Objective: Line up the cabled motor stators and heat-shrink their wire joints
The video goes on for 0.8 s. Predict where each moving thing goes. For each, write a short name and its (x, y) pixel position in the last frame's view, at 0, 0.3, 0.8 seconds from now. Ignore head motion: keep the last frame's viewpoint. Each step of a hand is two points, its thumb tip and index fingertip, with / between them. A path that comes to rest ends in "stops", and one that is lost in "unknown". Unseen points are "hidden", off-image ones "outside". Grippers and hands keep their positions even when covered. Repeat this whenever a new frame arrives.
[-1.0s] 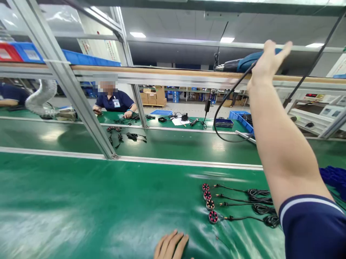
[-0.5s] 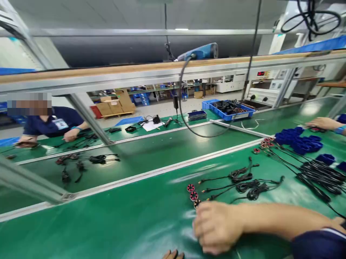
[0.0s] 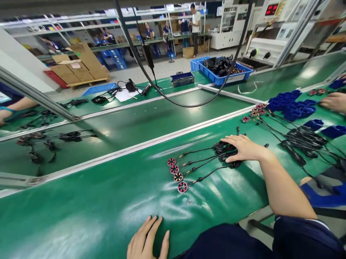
right hand: (226, 160)/(222, 139) (222, 155)/(220, 139) (217, 145)/(216, 139)

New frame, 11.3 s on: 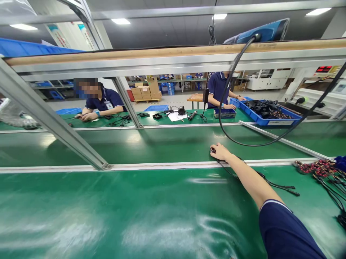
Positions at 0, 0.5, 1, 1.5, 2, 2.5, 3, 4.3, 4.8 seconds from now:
red-wound motor stator with black cable: hidden hidden (205, 192) (205, 192) (205, 192) (206, 207) (222, 225) (228, 235) (225, 235)
right hand: (211, 153)/(210, 149) (194, 197)/(189, 182) (248, 191)/(239, 168) (273, 205)/(261, 185) (277, 206)/(271, 201) (284, 218)/(278, 213) (311, 236)/(311, 228) (242, 232)/(239, 231) (241, 243)/(233, 228)

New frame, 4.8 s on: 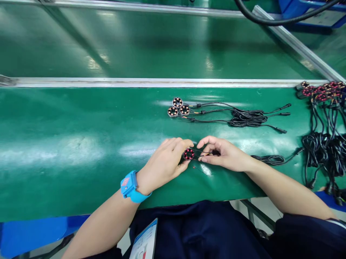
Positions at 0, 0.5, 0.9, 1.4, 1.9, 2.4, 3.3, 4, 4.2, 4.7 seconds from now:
red-wound motor stator with black cable: (189, 154) (190, 155) (189, 155) (187, 155) (185, 160) stops
copper-wound motor stator with black cable: (173, 112) (173, 112) (173, 112) (173, 112) (173, 112) (172, 122) (184, 138) (185, 144) stops
left hand: (188, 157)/(192, 150) (195, 159)/(195, 157) (192, 157)/(191, 155) (186, 166)/(188, 158) (174, 126)/(172, 113) (177, 126)/(176, 122) (185, 143)/(183, 131) (188, 150)/(184, 148) (192, 150)/(189, 147) (188, 149)/(188, 144)
right hand: (202, 160)/(199, 149) (204, 159)/(199, 143) (202, 158)/(200, 144) (215, 157)/(209, 143) (249, 126)/(246, 118) (254, 135)/(249, 130) (196, 143)/(197, 143) (200, 145)/(191, 130) (199, 145)/(191, 130) (207, 147)/(195, 132)

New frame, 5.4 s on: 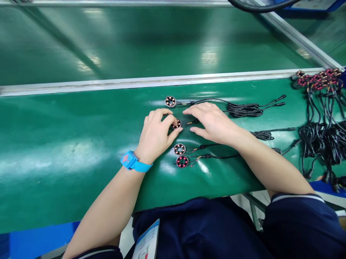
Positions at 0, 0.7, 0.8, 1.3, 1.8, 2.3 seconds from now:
copper-wound motor stator with black cable: (176, 124) (174, 129) (175, 130) (178, 136) stops
copper-wound motor stator with black cable: (170, 101) (170, 101) (170, 101) (170, 101) (170, 102) (171, 121)
left hand: (180, 128)/(175, 125) (176, 132)/(175, 124) (177, 133)/(175, 125) (184, 142)/(179, 138) (173, 116)/(171, 104) (172, 125)/(171, 117)
right hand: (193, 129)/(184, 114) (186, 133)/(182, 131) (186, 130)/(185, 132) (190, 129)/(181, 122) (192, 115)/(185, 104) (185, 124)/(180, 115)

